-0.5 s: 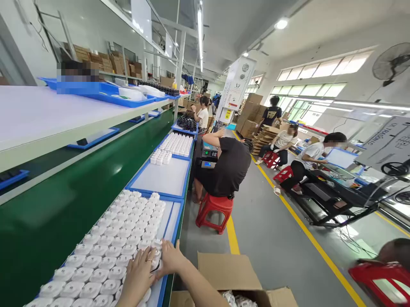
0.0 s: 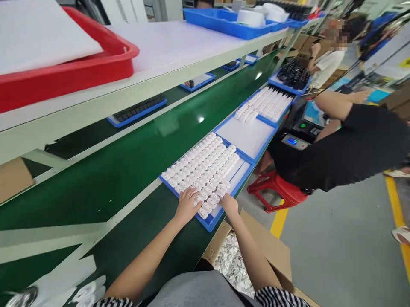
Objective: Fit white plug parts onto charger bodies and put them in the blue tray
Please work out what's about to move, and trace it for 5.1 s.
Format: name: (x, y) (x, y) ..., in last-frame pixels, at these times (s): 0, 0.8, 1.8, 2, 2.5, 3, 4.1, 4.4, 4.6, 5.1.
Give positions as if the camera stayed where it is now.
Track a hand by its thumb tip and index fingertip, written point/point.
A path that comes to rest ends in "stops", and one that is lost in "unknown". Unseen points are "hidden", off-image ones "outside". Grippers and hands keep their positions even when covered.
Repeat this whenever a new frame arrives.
bunch of white chargers: (220, 191) (215, 199) stops
white charger body: hidden (223, 196) (176, 257) (174, 257) (174, 258) (176, 255) (177, 255) (178, 255) (178, 255) (226, 205)
white plug part: hidden (221, 191) (176, 253) (175, 253) (174, 254) (176, 251) (178, 251) (178, 252) (178, 252) (223, 202)
left hand: (200, 200)/(201, 194) (181, 252)/(185, 245) (173, 261)/(177, 249) (172, 260)/(175, 250) (172, 259)/(175, 249) (173, 262)/(173, 250) (171, 258)/(174, 251) unknown
right hand: (221, 200)/(223, 196) (221, 201)/(224, 201) (177, 257)/(174, 250) (176, 257)/(173, 250) (174, 258)/(171, 251) (178, 257)/(177, 252) (180, 257)/(179, 251) (181, 253)/(180, 252) (181, 259)/(179, 252) (222, 210)/(226, 204)

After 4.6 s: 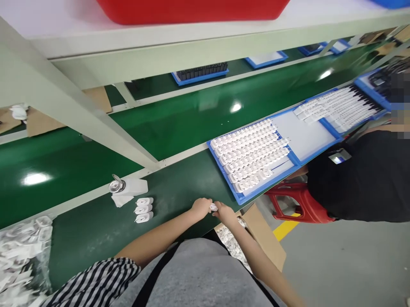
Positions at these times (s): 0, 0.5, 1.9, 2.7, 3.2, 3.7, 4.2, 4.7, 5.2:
white charger body: (213, 208) (268, 187) (210, 203) (208, 209) (209, 208) (207, 206) (187, 211) (128, 237) (34, 287)
white plug part: (213, 206) (267, 184) (215, 199) (207, 206) (209, 206) (208, 206) (190, 210) (123, 240) (20, 267)
left hand: (210, 210)/(211, 205) (170, 209)/(170, 204) (208, 208)/(210, 197) (204, 207)/(204, 204) (204, 205)/(206, 205) (206, 210)/(209, 204) (187, 220)/(187, 207) (115, 263)/(110, 241) outside
right hand: (214, 212)/(214, 206) (264, 190)/(268, 187) (216, 201)/(213, 196) (208, 208)/(206, 203) (210, 209)/(209, 205) (208, 211)/(207, 203) (191, 213)/(189, 213) (123, 243)/(124, 240) (12, 266)/(25, 257)

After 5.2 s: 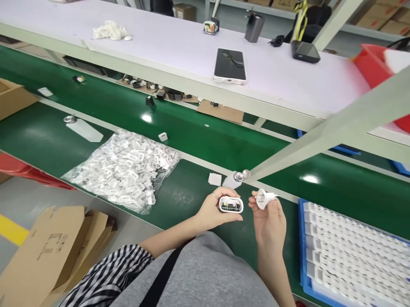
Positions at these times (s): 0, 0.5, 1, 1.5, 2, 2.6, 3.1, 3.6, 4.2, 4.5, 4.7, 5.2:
white charger body: (230, 205) (197, 191) (182, 182) (179, 191) stops
white plug part: (264, 199) (216, 180) (196, 181) (199, 186) (204, 190) (197, 200) (198, 201) (198, 202) (198, 204) (198, 206) (203, 204) (198, 193)
white charger body: (163, 136) (163, 136) (163, 136) (179, 138) (196, 195) (194, 200) (196, 201) (196, 203) (197, 206) (198, 207) (196, 206) (180, 197)
left hand: (242, 220)/(235, 198) (200, 192)/(196, 177) (183, 184)/(181, 175) (183, 146)/(178, 138) (196, 201)/(200, 198) (196, 203)/(198, 198) (196, 203)/(198, 198) (197, 202)/(197, 202) (196, 205)/(197, 206) (194, 209)/(198, 206) (197, 207)/(200, 204) (188, 197)/(193, 188)
right hand: (272, 199)/(263, 195) (222, 177)/(217, 177) (199, 181)/(200, 182) (200, 186)/(200, 188) (205, 193)/(206, 190) (200, 202)/(197, 199) (201, 204)/(197, 198) (202, 202)/(200, 198) (202, 207)/(200, 206) (200, 211)/(199, 207) (201, 205)/(200, 205) (200, 194)/(198, 197)

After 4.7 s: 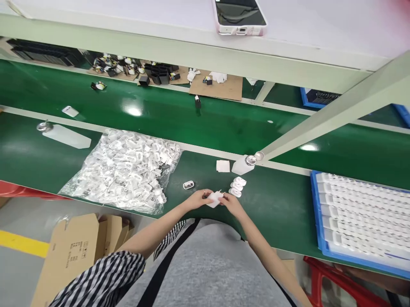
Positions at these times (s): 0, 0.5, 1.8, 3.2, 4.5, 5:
white plug part: (219, 196) (222, 188) (211, 200) (208, 173) stops
white charger body: (213, 200) (204, 202) (204, 203) (190, 203) (197, 206) hidden
white plug part: hidden hidden hidden (185, 187) (197, 202) hidden
left hand: (213, 200)/(215, 195) (209, 198)/(213, 186) (207, 203)/(208, 197) (184, 191)/(188, 193) (193, 207)/(194, 201) (193, 203)/(196, 204)
right hand: (217, 197)/(215, 197) (221, 191)/(218, 194) (212, 199)/(210, 198) (191, 189)/(191, 186) (199, 205)/(194, 199) (200, 202)/(194, 199)

